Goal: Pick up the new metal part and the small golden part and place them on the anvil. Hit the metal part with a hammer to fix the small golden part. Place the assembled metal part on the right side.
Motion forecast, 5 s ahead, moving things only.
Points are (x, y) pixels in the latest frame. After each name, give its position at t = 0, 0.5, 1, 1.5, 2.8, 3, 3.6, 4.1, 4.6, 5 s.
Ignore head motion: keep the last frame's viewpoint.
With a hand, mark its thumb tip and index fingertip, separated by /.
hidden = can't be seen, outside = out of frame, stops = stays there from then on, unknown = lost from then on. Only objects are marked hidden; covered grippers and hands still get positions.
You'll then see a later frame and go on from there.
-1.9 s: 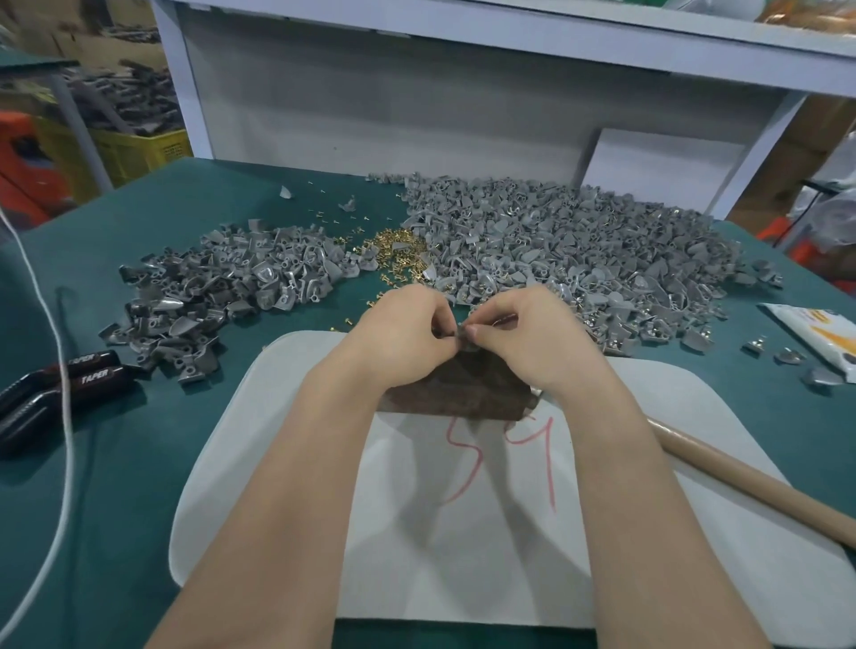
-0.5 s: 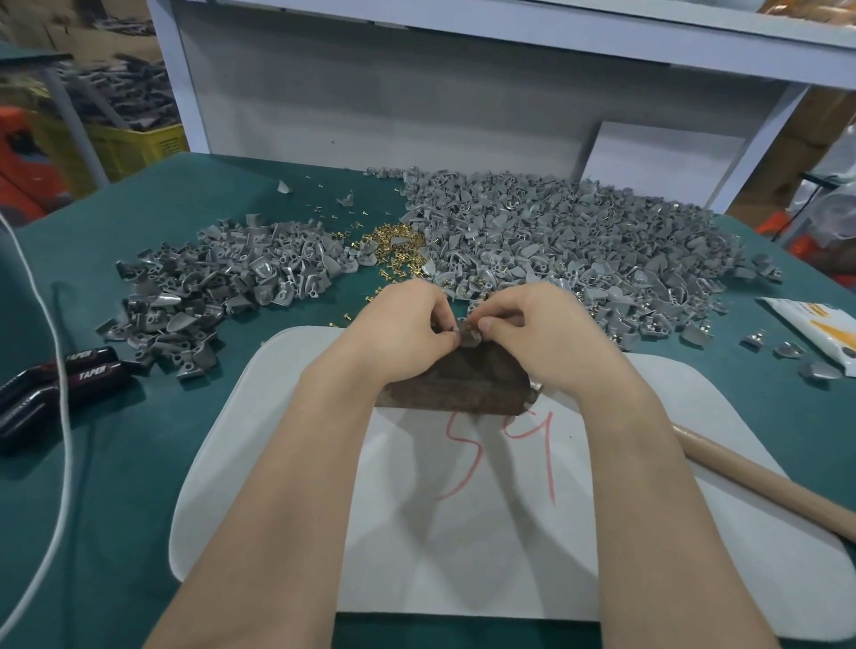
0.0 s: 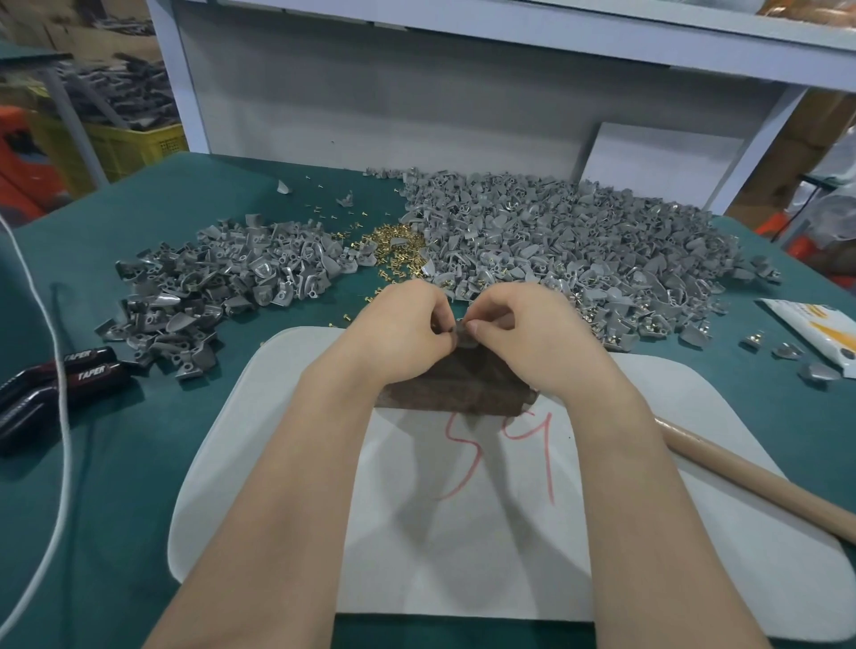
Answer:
wooden-handled hammer: (722, 460) (722, 460) (686, 458) (642, 351) (623, 345) (613, 365) (626, 369) (630, 443) (691, 499) (691, 499)
left hand: (460, 331)/(455, 335) (461, 331)/(454, 336) (460, 332)/(454, 335) (457, 332)/(453, 331) (447, 331)/(443, 342) (448, 334)/(439, 346) (452, 332)/(444, 344) (459, 335)/(453, 338) (466, 332)/(448, 335) (464, 328)/(452, 329)
right hand: (469, 322)/(459, 325) (472, 323)/(465, 309) (581, 416)/(597, 421) (521, 269)/(519, 295) (517, 276)/(507, 260) (498, 298)/(487, 282) (517, 284)/(509, 293) (547, 353)/(565, 374) (460, 317)/(456, 319) (475, 315)/(471, 302)

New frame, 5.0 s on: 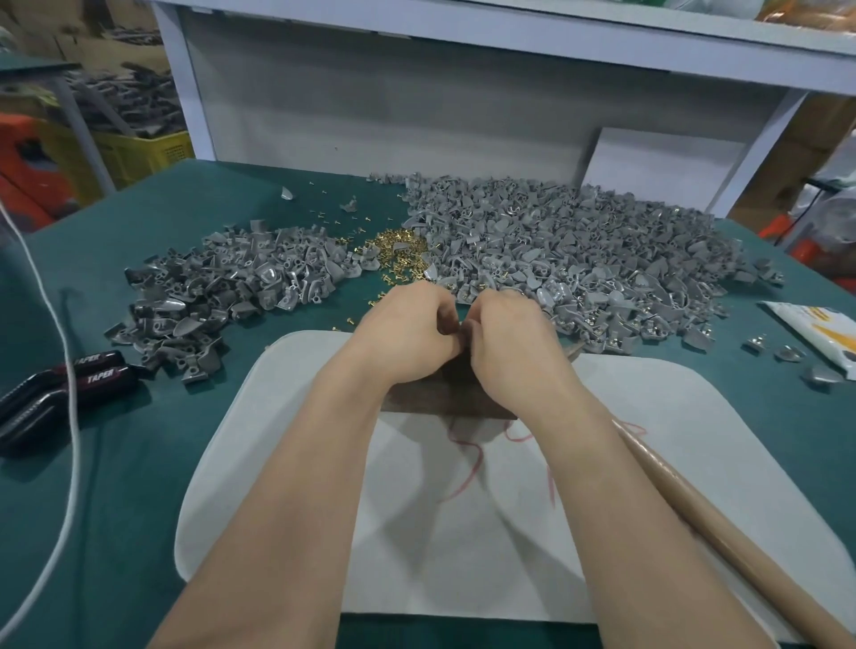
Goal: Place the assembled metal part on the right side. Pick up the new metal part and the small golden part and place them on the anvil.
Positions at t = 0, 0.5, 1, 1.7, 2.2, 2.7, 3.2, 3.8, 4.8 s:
small gray metal part: (465, 332) (463, 332) (473, 320) (459, 311) (458, 315) (457, 308) hidden hidden (471, 302)
left hand: (466, 331)/(455, 332) (463, 332)/(454, 332) (467, 326)/(460, 323) (449, 295)/(460, 292) (449, 294)/(462, 299) (450, 280)/(451, 322) (444, 282)/(438, 320) (439, 298)/(443, 327) (466, 284)/(471, 306)
right hand: (477, 318)/(473, 305) (469, 315)/(462, 316) (478, 311)/(475, 315) (475, 307)/(460, 306) (458, 320)/(461, 310) (444, 317)/(460, 309) (441, 314)/(462, 330) (440, 321)/(466, 329) (469, 293)/(468, 303)

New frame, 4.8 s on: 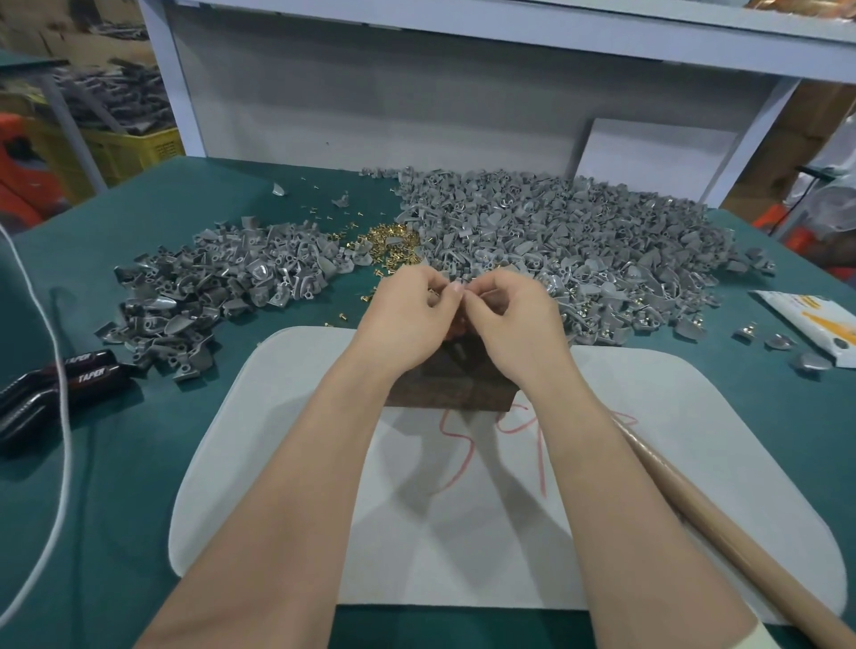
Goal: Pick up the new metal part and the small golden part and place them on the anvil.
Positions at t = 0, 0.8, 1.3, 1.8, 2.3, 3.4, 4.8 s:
small gray metal part: (461, 296) (446, 300) (457, 289) (452, 285) (455, 295) hidden (484, 283)
left hand: (457, 278)/(462, 300) (434, 284)/(454, 295) (446, 283)/(456, 281) (452, 297)/(444, 279) (449, 288)/(462, 295) (452, 297)/(449, 309) (426, 273)/(441, 271)
right hand: (460, 287)/(458, 297) (459, 301)/(442, 289) (461, 288)/(461, 287) (465, 298)/(454, 276) (456, 293)/(454, 297) (444, 308)/(451, 314) (489, 284)/(484, 281)

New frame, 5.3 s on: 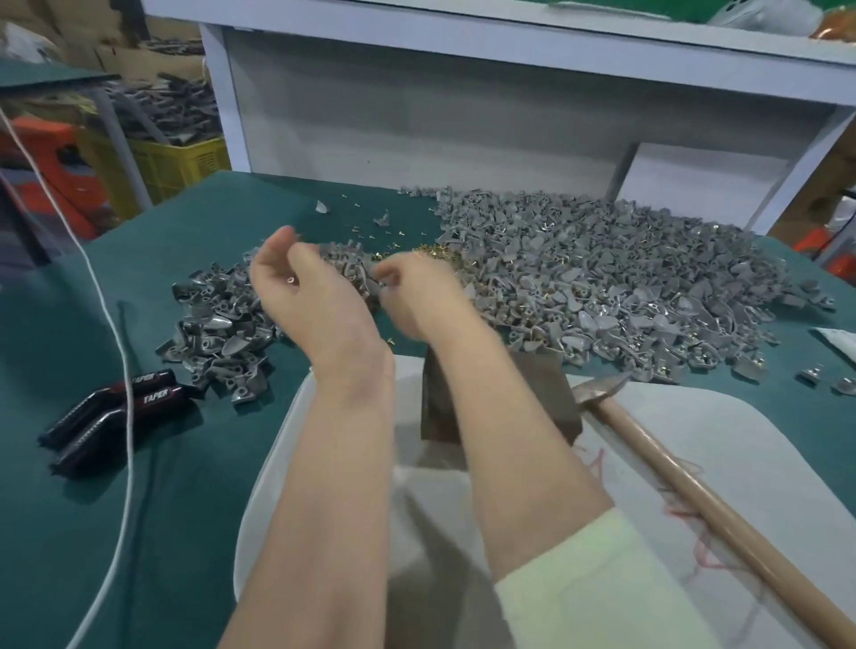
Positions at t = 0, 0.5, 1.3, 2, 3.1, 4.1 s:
small gray metal part: hidden hidden (430, 242) (430, 243) (507, 359) (511, 356)
left hand: (306, 259)/(296, 232) (321, 249)/(306, 227) (426, 249)/(432, 248) (424, 253)/(432, 253) (499, 357)/(507, 353) (498, 349)/(502, 349)
right hand: (392, 290)/(371, 273) (376, 295)/(372, 306) (515, 290)/(499, 289) (459, 329)/(470, 314) (523, 345)/(509, 321) (538, 323)/(527, 319)

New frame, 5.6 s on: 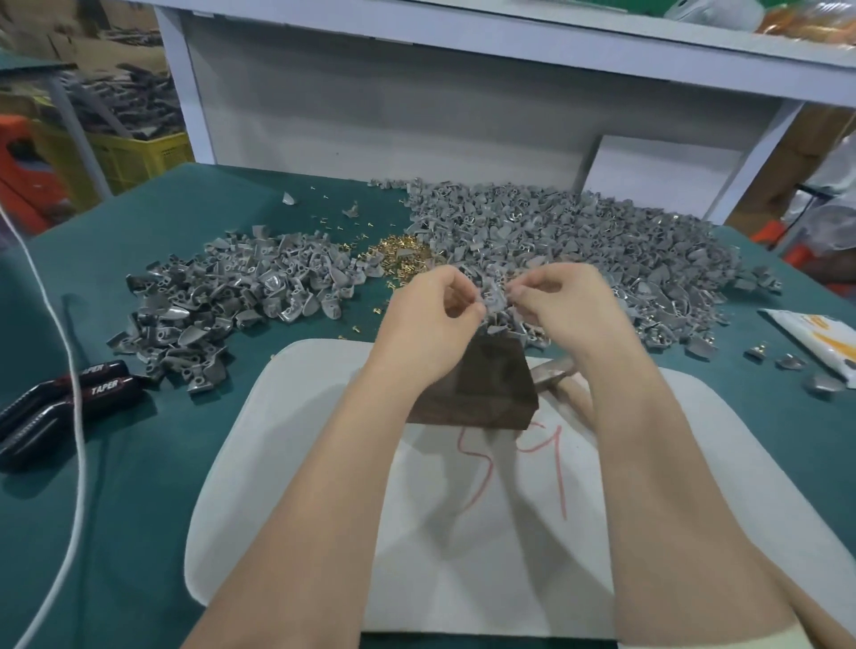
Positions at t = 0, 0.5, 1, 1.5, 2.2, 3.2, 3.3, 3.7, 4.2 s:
small gray metal part: (490, 302) (471, 336) (471, 345) (456, 342) (478, 339) stops
tiny golden pin: (507, 290) (492, 365) hidden hidden (482, 331) (471, 331) stops
left hand: (482, 302)/(480, 304) (461, 325)/(463, 326) (460, 332)/(463, 332) (451, 326)/(456, 323) (468, 336)/(469, 332) stops
right hand: (511, 286)/(505, 296) (488, 346)/(495, 349) (459, 358)/(478, 357) (445, 372)/(458, 371) (496, 325)/(478, 325) (484, 329)/(468, 324) (483, 329)/(468, 326) (487, 325)/(473, 312) (489, 326)/(467, 317)

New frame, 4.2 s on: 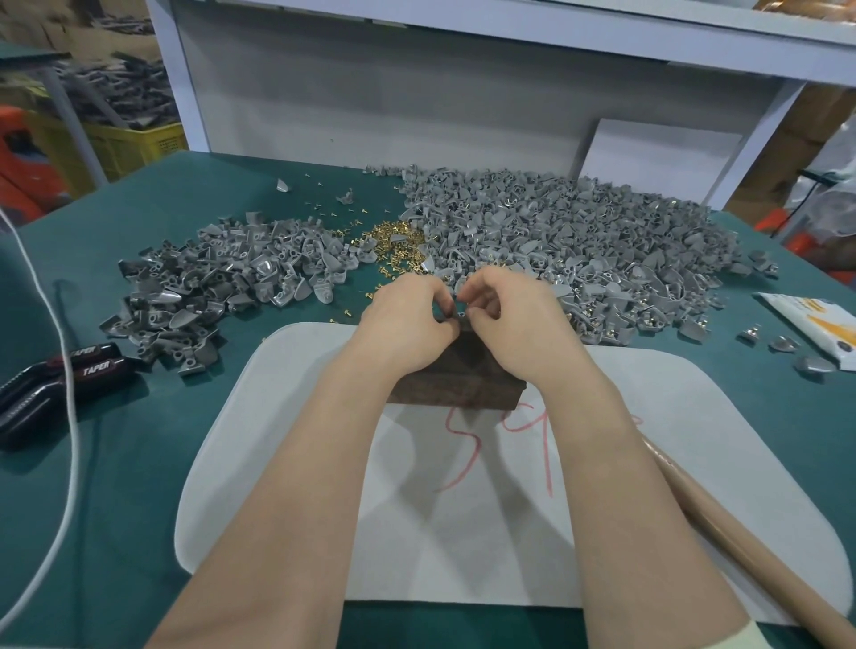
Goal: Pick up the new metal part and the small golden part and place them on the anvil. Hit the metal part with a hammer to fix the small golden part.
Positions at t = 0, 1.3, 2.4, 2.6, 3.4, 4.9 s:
wooden-handled hammer: (690, 491) (690, 491) (666, 466) (701, 435) (627, 350) (647, 402)
right hand: (477, 308)/(455, 299) (462, 313)/(465, 315) (574, 406)/(590, 417) (587, 337)/(603, 335) (522, 291)/(506, 267) (523, 287)/(541, 312)

